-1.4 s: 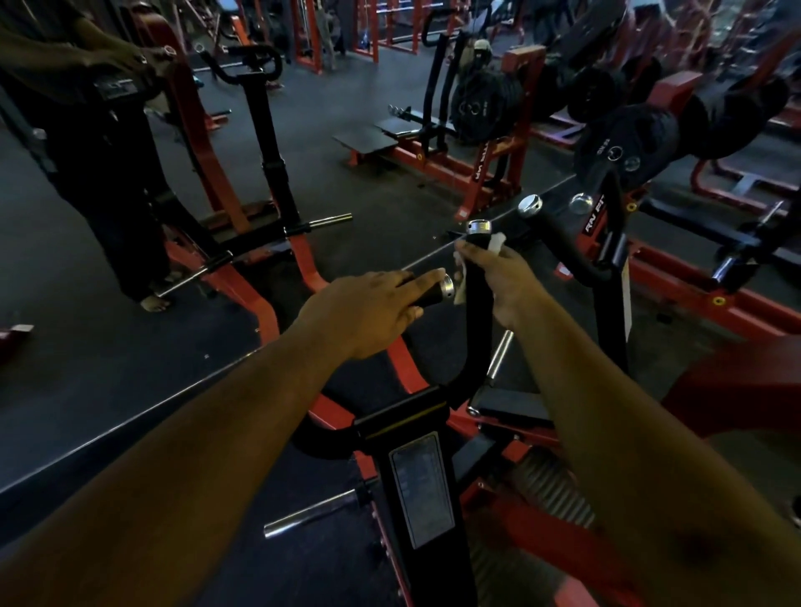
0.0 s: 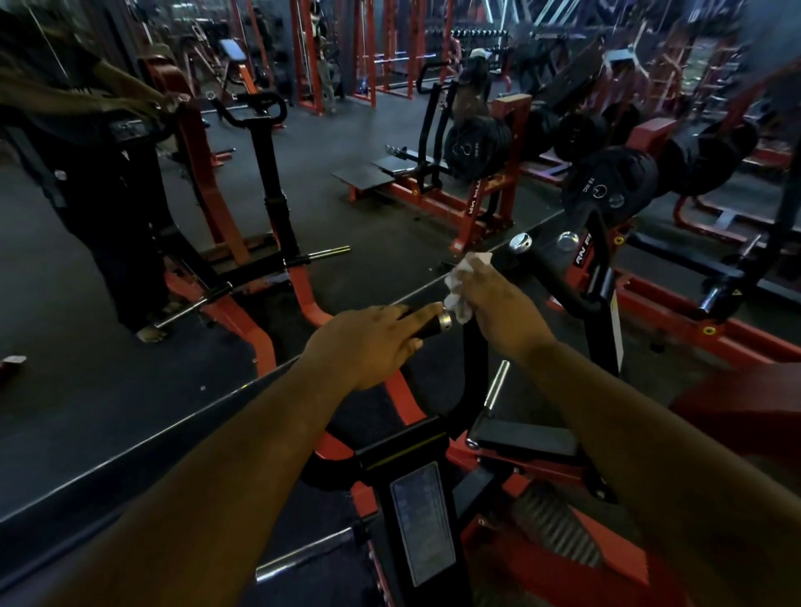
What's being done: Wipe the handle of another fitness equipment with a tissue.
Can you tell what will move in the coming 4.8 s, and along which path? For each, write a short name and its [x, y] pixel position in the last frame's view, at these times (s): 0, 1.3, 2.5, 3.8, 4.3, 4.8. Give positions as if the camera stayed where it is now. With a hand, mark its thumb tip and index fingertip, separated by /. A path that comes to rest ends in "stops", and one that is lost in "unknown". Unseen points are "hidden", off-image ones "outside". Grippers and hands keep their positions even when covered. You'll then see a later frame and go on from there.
white tissue: [463, 283] [472, 254] [373, 330] [339, 348] [291, 391] [360, 419]
left hand: [422, 337]/[440, 295] [422, 335]/[440, 295] [327, 371]/[337, 329] [288, 407]/[293, 345] [287, 338]/[303, 298] [341, 372]/[357, 327]
right hand: [476, 302]/[453, 282] [478, 245]/[464, 258] [391, 339]/[374, 310] [319, 373]/[305, 342] [291, 431]/[279, 394] [380, 439]/[370, 411]

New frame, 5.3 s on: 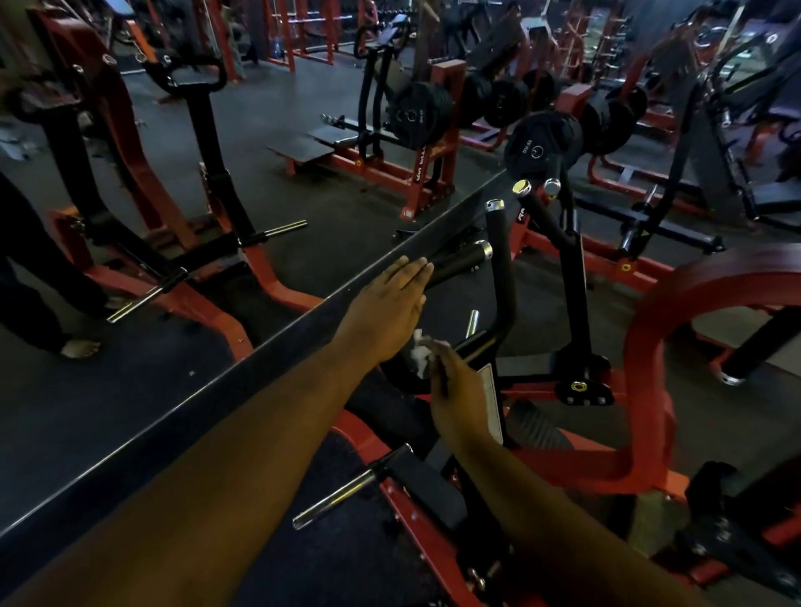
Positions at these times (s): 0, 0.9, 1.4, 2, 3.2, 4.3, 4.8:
white tissue: [422, 353] hidden hidden [464, 248] [400, 358] [411, 364] [407, 376]
left hand: [422, 294]/[425, 258] [402, 307]/[415, 269] [389, 305]/[406, 267] [388, 311]/[400, 271] [398, 327]/[410, 282] stops
right hand: [433, 364]/[423, 344] [360, 365]/[377, 349] [356, 337]/[373, 307] [469, 259]/[463, 239] [406, 387]/[400, 351] [382, 405]/[411, 365] [389, 407]/[408, 362]

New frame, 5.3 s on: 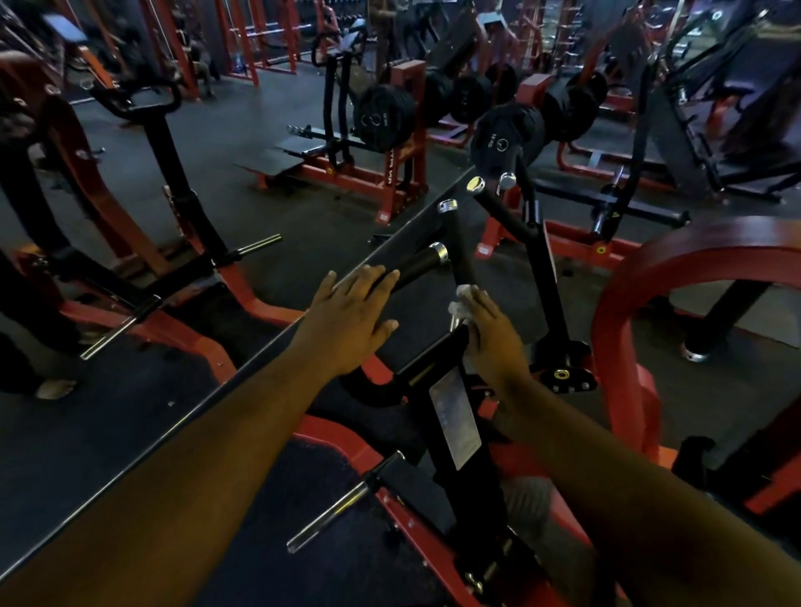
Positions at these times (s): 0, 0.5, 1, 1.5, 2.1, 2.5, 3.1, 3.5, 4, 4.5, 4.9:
white tissue: [459, 305] [476, 275] [471, 305] [461, 242] [464, 246] [478, 325] [498, 253] [504, 188] [485, 194] [500, 203] [512, 209]
left hand: [394, 320]/[390, 269] [419, 293]/[405, 249] [425, 272]/[421, 237] [424, 273]/[421, 236] [434, 273]/[426, 236] [435, 270]/[424, 237] [467, 248]/[458, 209] [481, 205]/[483, 169] [469, 211]/[481, 172] [475, 210]/[486, 170] [478, 209]/[487, 170]
right hand: [473, 323]/[463, 291] [496, 293]/[477, 271] [491, 339]/[466, 306] [455, 278]/[439, 260] [470, 262]/[465, 239] [476, 340]/[472, 318] [507, 271]/[500, 251] [512, 207]/[507, 185] [484, 200]/[483, 191] [508, 210]/[501, 204] [510, 220]/[508, 208]

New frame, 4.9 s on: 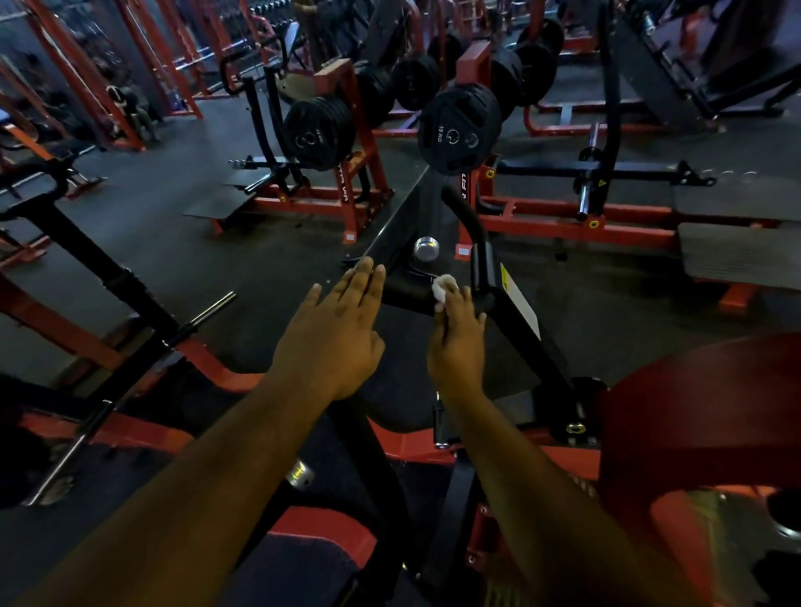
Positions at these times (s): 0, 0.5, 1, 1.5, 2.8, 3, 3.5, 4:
white tissue: [443, 288] [462, 295] [410, 282] [464, 324] [449, 290] [456, 219] [416, 218] hidden
left hand: [378, 324]/[377, 259] [380, 323]/[376, 257] [385, 325]/[378, 260] [383, 323]/[382, 271] [391, 442]/[386, 367] [380, 448]/[365, 354] [395, 355]/[369, 278] [420, 266]/[410, 227]
right hand: [441, 307]/[438, 285] [463, 321]/[468, 293] [413, 303]/[410, 272] [478, 316]/[465, 312] [462, 289]/[452, 278] [466, 233]/[462, 212] [408, 227]/[414, 219] [422, 214]/[412, 204]

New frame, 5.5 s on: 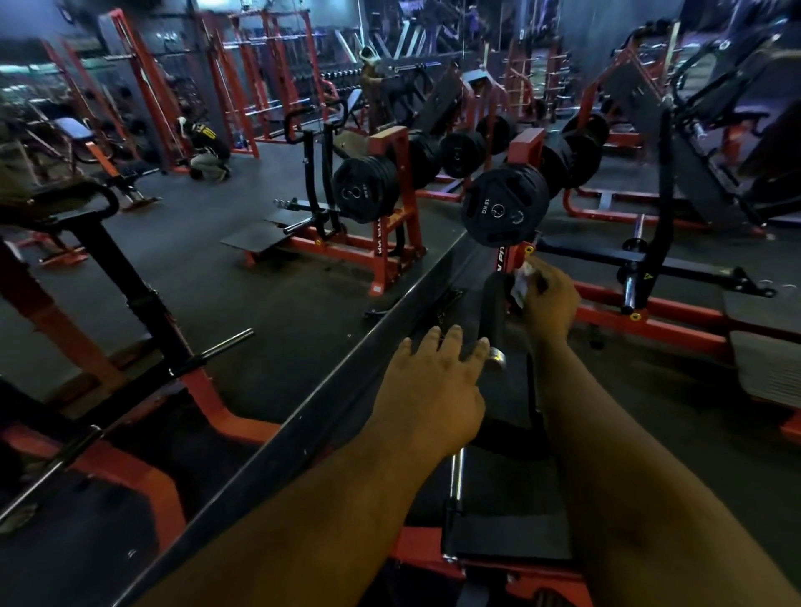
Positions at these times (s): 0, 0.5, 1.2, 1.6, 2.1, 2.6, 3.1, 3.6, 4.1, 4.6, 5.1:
white tissue: [521, 284] [521, 305] [528, 295] [531, 297] [534, 300] [518, 325] [530, 293] [523, 314] [519, 332] [505, 284] [487, 273]
right hand: [522, 275]/[522, 267] [527, 293]/[519, 289] [524, 298]/[516, 302] [535, 288]/[519, 315] [519, 321]/[525, 315] [519, 317]/[519, 325] [540, 290]/[532, 279] [533, 300]/[533, 309] [530, 321]/[535, 321] [520, 286]/[501, 270] [504, 278]/[486, 267]

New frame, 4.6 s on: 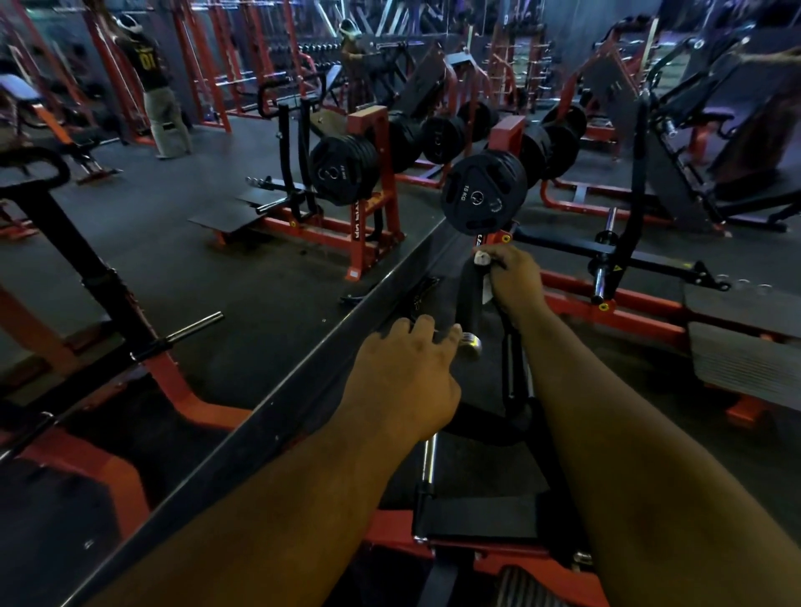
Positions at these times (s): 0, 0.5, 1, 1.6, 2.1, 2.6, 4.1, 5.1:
white tissue: [483, 269] [465, 258] [460, 302] [455, 285] [464, 270] [496, 276] outside hidden
left hand: [453, 362]/[460, 307] [454, 362]/[460, 309] [455, 367]/[459, 314] [451, 363]/[458, 313] [454, 361]/[460, 308] [457, 363]/[463, 308] outside unknown
right hand: [498, 272]/[479, 255] [482, 263]/[464, 252] [484, 322]/[457, 299] [476, 283]/[456, 283] [475, 277]/[463, 275] [487, 290]/[471, 294] unknown

